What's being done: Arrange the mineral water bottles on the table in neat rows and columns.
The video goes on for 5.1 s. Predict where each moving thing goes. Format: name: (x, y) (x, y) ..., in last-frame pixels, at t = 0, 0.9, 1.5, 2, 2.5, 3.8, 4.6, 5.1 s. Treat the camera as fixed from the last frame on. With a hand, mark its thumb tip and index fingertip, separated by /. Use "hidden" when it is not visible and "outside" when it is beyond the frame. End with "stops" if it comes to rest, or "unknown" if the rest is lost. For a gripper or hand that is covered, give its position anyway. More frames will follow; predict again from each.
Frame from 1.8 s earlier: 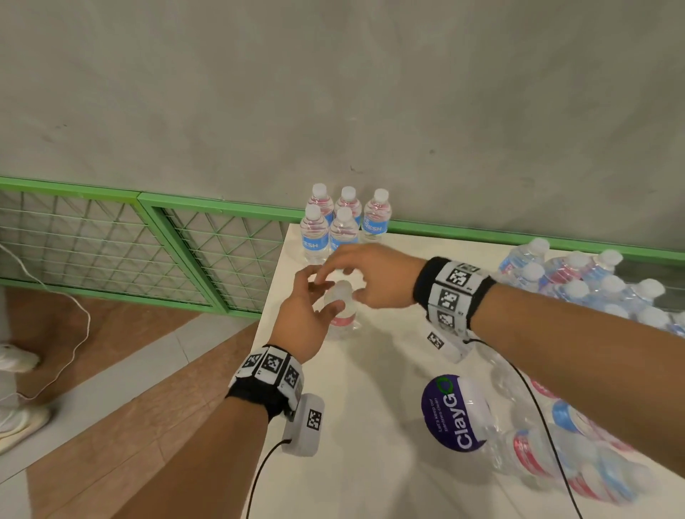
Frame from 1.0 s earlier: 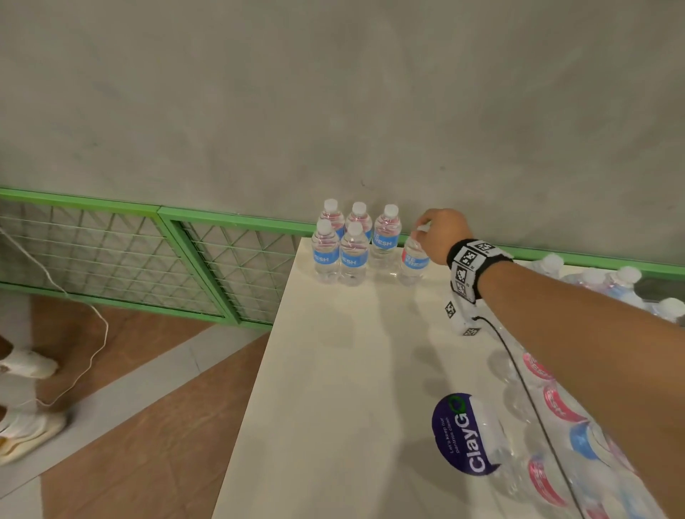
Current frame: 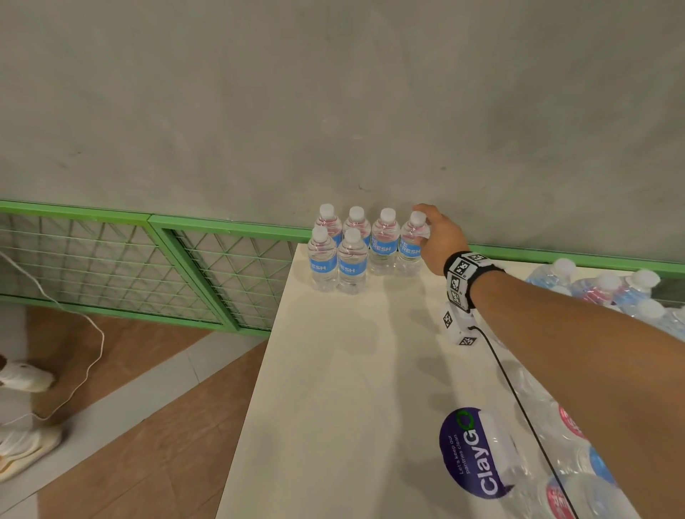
small clear water bottle: outside outside outside outside outside (396, 298) (383, 264) (382, 261)
small clear water bottle: (563, 498) (563, 498) (563, 498) (563, 498) (569, 500) (343, 348) stops

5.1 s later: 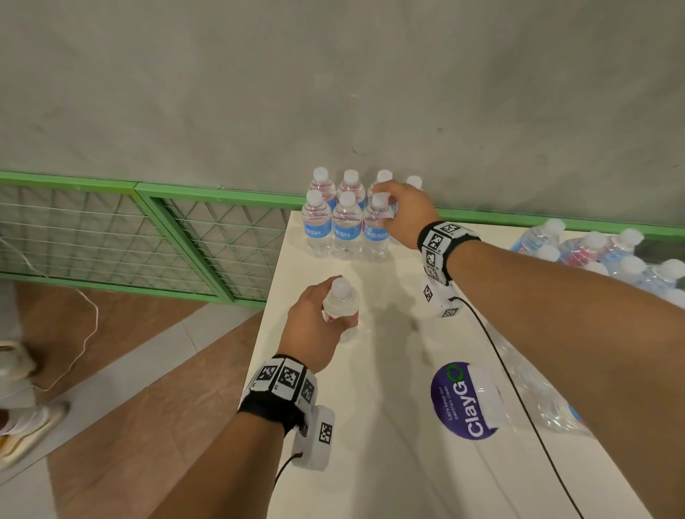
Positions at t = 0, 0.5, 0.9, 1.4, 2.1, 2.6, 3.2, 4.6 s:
small clear water bottle: (341, 307) (341, 306) (351, 304) hidden hidden hidden hidden (406, 230)
left hand: (352, 315)/(346, 279) (353, 315)/(346, 282) (362, 318)/(334, 272) unknown
right hand: (385, 221)/(377, 192) (378, 219)/(382, 186) (369, 303)/(334, 291) unknown

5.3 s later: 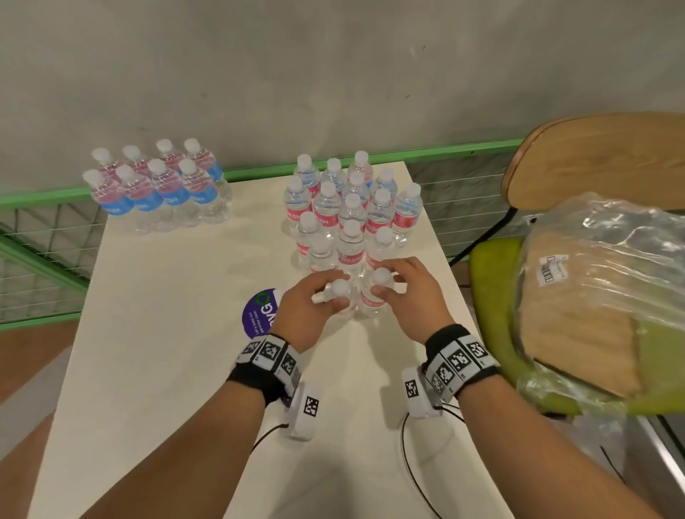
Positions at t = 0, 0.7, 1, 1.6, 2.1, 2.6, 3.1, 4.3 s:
small clear water bottle: (376, 291) (258, 294) (240, 238) (239, 181) (240, 169) (239, 169) (233, 167) (231, 168)
small clear water bottle: (338, 296) (188, 294) (182, 266) (198, 248) (199, 247) (202, 247) (203, 247) hidden
left hand: (346, 301)/(346, 278) (164, 281)/(171, 264) (154, 253)/(155, 236) (171, 234)/(168, 212) stops
right hand: (375, 290)/(377, 266) (237, 276)/(244, 261) (216, 221)/(223, 211) (219, 163)/(237, 159) (231, 158)/(228, 142) (226, 166)/(231, 141) (223, 166)/(230, 143) unknown

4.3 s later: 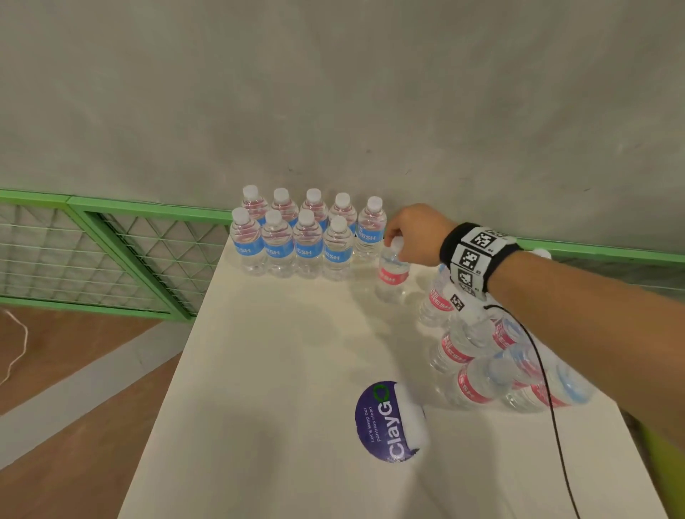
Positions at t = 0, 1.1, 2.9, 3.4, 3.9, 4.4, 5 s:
small clear water bottle: (580, 403) (580, 403) (580, 403) (594, 417) (565, 478) (403, 324) (364, 251)
small clear water bottle: hidden hidden (464, 373) (468, 374) (426, 397) (288, 330) (295, 327)

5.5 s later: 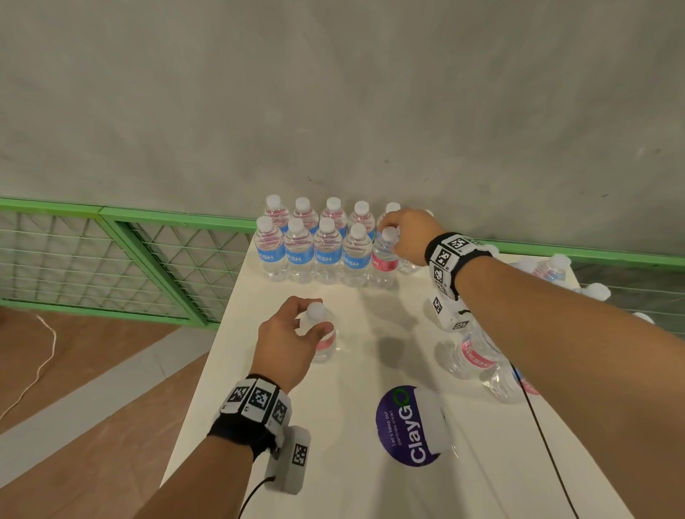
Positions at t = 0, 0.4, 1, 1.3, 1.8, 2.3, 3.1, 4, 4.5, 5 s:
small clear water bottle: (320, 331) (320, 330) (321, 332) (330, 331) hidden hidden hidden (415, 257) (415, 257) hidden
left hand: (327, 325)/(318, 306) (328, 325)/(319, 306) (328, 327)/(320, 306) (337, 327)/(333, 303) unknown
right hand: (396, 243)/(383, 231) (385, 252)/(388, 227) (392, 243)/(391, 225) (372, 242)/(363, 222) unknown

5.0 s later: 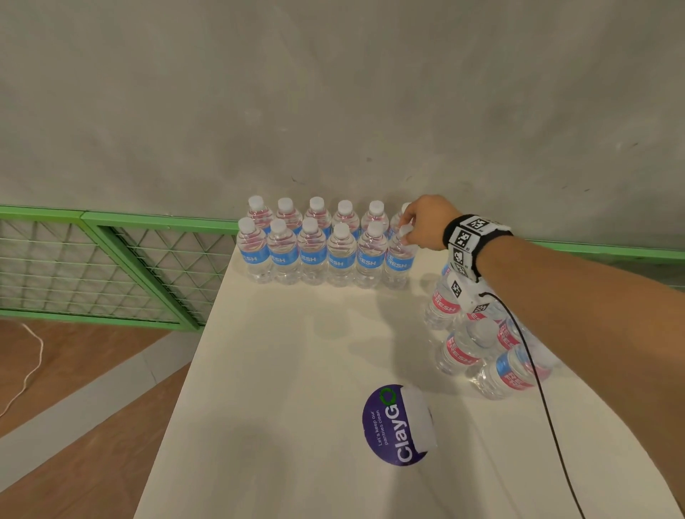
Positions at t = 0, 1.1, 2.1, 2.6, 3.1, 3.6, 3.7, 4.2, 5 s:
small clear water bottle: (512, 370) (512, 370) (513, 403) (343, 364) (289, 288) (286, 278) stops
small clear water bottle: (463, 349) (463, 349) (465, 381) (249, 342) (242, 289) (247, 277) (246, 277) (253, 273) (258, 270)

